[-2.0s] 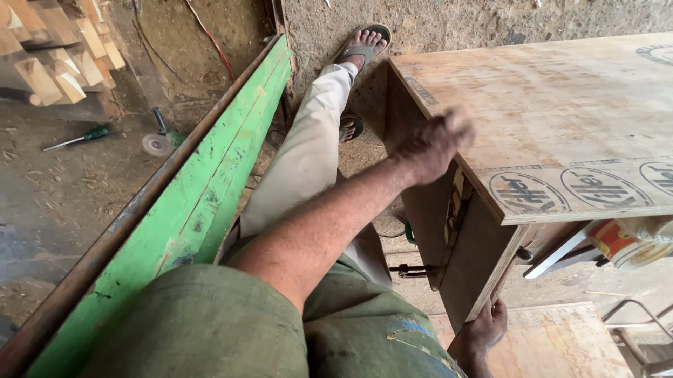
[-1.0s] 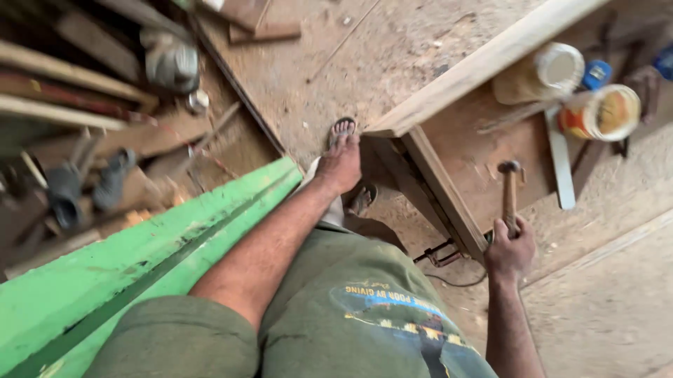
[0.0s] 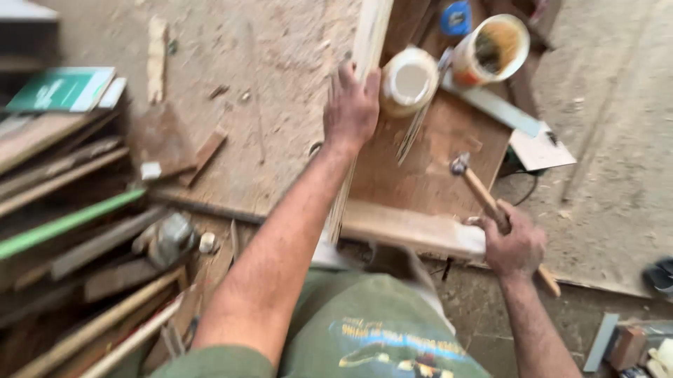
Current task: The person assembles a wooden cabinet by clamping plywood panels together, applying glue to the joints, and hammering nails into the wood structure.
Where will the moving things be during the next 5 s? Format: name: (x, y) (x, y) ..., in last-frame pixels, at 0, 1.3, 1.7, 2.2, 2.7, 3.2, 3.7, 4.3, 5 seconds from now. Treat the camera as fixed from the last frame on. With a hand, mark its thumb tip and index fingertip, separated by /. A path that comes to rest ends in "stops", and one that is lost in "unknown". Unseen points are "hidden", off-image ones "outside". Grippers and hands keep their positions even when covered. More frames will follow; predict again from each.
ball-peen hammer with wooden handle: (491, 208) (459, 4) stops
glue jar with white lid: (408, 82) (408, 82) (401, 90) outside hidden hidden hidden hidden hidden
small metal nail: (472, 147) (472, 147) (472, 147) (472, 147) (472, 147) (463, 146) (452, 145) (479, 245) (525, 315)
left hand: (375, 77)/(350, 66) (373, 83)/(360, 75) (372, 86)/(358, 79) (373, 84)/(359, 76) (373, 83)/(360, 75) (371, 85)/(359, 74) (365, 82)/(354, 72) (458, 259)/(473, 249) (509, 329)/(513, 327)
right hand: (484, 222)/(499, 208) (423, 134)/(402, 70) (406, 116)/(394, 52) outside outside (477, 157)/(483, 150) (459, 152)/(464, 152) (478, 253)/(483, 237) (520, 307)/(518, 295)

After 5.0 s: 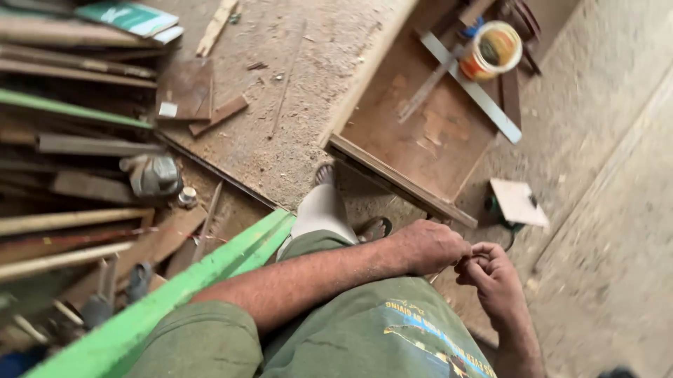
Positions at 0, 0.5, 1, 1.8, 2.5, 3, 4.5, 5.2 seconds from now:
ball-peen hammer with wooden handle: (476, 9) (476, 9) (476, 9) (459, 77) (442, 139) (413, 156) (405, 154) (416, 159)
small metal nail: (470, 255) (392, 159) (333, 87) hidden hidden hidden hidden hidden
left hand: (453, 259)/(457, 260) (396, 130)/(397, 133) (334, 96)/(330, 94) (318, 83)/(331, 90) (379, 111)/(372, 108) (372, 112)/(366, 111) (373, 119)/(362, 112) (368, 108)/(356, 92)
right hand: (468, 257)/(469, 250) (466, 223)/(472, 216) (496, 39)/(506, 45) (485, 5)/(488, 4) (452, 149)/(457, 157) (403, 157)/(414, 165) (401, 157)/(411, 164) (418, 166)/(427, 174)

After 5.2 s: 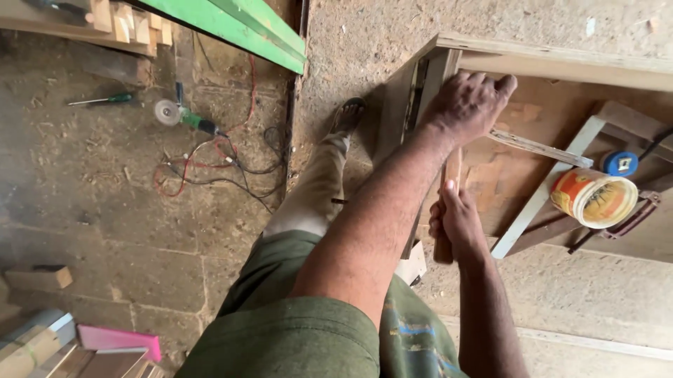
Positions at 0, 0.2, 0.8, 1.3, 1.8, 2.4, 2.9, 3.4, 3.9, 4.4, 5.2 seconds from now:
ball-peen hammer with wooden handle: (451, 176) (461, 186) (454, 175) (452, 169) (504, 189) (473, 211) (486, 208) (481, 202) (470, 191) (473, 197) (467, 197)
small metal nail: hidden hidden hidden (494, 83) (485, 71) (496, 79) (480, 91) (464, 103) (376, 61) (413, 39) (411, 100)
narrow plywood strip: (538, 148) (538, 148) (538, 148) (538, 148) (533, 141) (492, 147) (508, 139) stops
left hand: (494, 94)/(511, 69) (500, 89)/(510, 61) (498, 90)/(487, 80) (488, 91)/(493, 83) (490, 73)/(488, 69) (494, 84)/(501, 66) (501, 100)/(496, 97) (459, 114)/(465, 97) (374, 62)/(372, 58) (411, 37)/(410, 38) (412, 102)/(411, 100)
right hand: (449, 182)/(443, 195) (461, 195)/(448, 208) (451, 185)/(444, 199) (448, 187)/(436, 195) (489, 208)/(472, 213) (453, 233)/(445, 240) (459, 244)/(452, 257) (465, 237)/(459, 249) (458, 225)/(460, 241) (460, 218)/(466, 236) (454, 211)/(458, 223)

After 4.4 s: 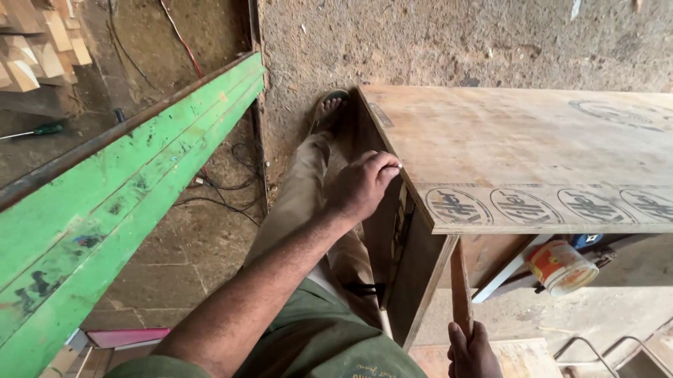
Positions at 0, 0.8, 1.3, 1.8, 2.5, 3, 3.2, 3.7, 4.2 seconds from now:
ball-peen hammer with wooden handle: (461, 294) (455, 288) (451, 285) (445, 269) (427, 267) stops
small metal nail: (399, 166) (402, 237) (402, 287) (383, 300) (447, 227) (485, 206) (483, 206) (479, 201) (490, 200)
left hand: (397, 166)/(395, 162) (403, 244)/(401, 233) (403, 291)/(400, 282) (384, 309)/(381, 295) (450, 234)/(443, 223) (488, 212)/(485, 201) (480, 215)/(483, 204) (484, 206)/(473, 196) (493, 201)/(478, 194)
right hand: (450, 318)/(455, 326) (444, 303)/(446, 305) (443, 295)/(441, 296) (434, 282)/(433, 280) (403, 279)/(433, 258) (400, 289)/(427, 260) (402, 284)/(423, 257) (394, 284)/(422, 255) (410, 274)/(423, 265)

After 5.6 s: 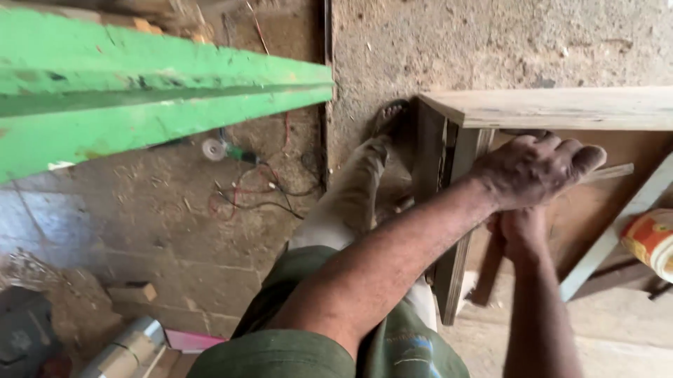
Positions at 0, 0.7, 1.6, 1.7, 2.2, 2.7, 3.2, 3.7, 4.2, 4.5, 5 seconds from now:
ball-peen hammer with wooden handle: (498, 236) (467, 223) (492, 222) (490, 214) (502, 192) (503, 197) (546, 207) (499, 195) (479, 204) (488, 218) (516, 233)
left hand: (580, 173)/(597, 139) (486, 169)/(483, 169) (461, 131)/(458, 133) (461, 131)/(454, 132) (451, 127)/(448, 133) (448, 133)/(450, 137) (445, 131)/(448, 134) (449, 126)/(448, 129) (477, 158)/(439, 127) (443, 160)/(430, 170) (494, 156)/(461, 108)
right hand: (504, 192)/(495, 195) (468, 213)/(474, 211) (495, 255)/(485, 243) (490, 247)/(484, 234) (495, 225)/(509, 203) (495, 228)/(507, 207) (526, 232)/(542, 216) (491, 228)/(505, 205) (475, 236)/(479, 229) (482, 239)/(485, 233) (503, 252)/(502, 257)

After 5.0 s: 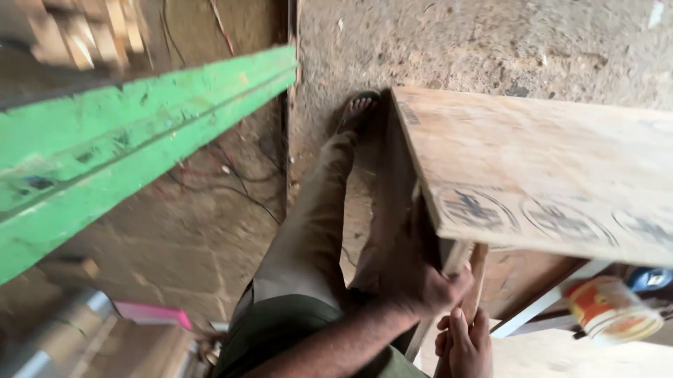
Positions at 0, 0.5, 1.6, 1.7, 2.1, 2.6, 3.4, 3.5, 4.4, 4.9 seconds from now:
ball-peen hammer with wooden handle: (473, 289) (483, 290) (433, 258) (436, 262) (453, 266) (478, 276) (511, 288) (543, 308) (478, 357) (482, 313)
left hand: (467, 263)/(439, 196) (474, 261)/(454, 211) (406, 238)/(406, 221) (410, 239)/(410, 219) (411, 239)/(409, 226) (398, 236)/(398, 226) (385, 234)/(392, 226) (383, 234)/(386, 229) (434, 234)/(415, 219) (465, 244)/(448, 204)
right hand: (459, 311)/(458, 312) (467, 307)/(466, 309) (427, 303)/(440, 271) (430, 301)/(444, 271) (447, 297)/(465, 272) (457, 307)/(474, 286) (479, 315)/(492, 295) (488, 322)/(501, 310) (474, 368)/(507, 356) (479, 360)/(503, 343)

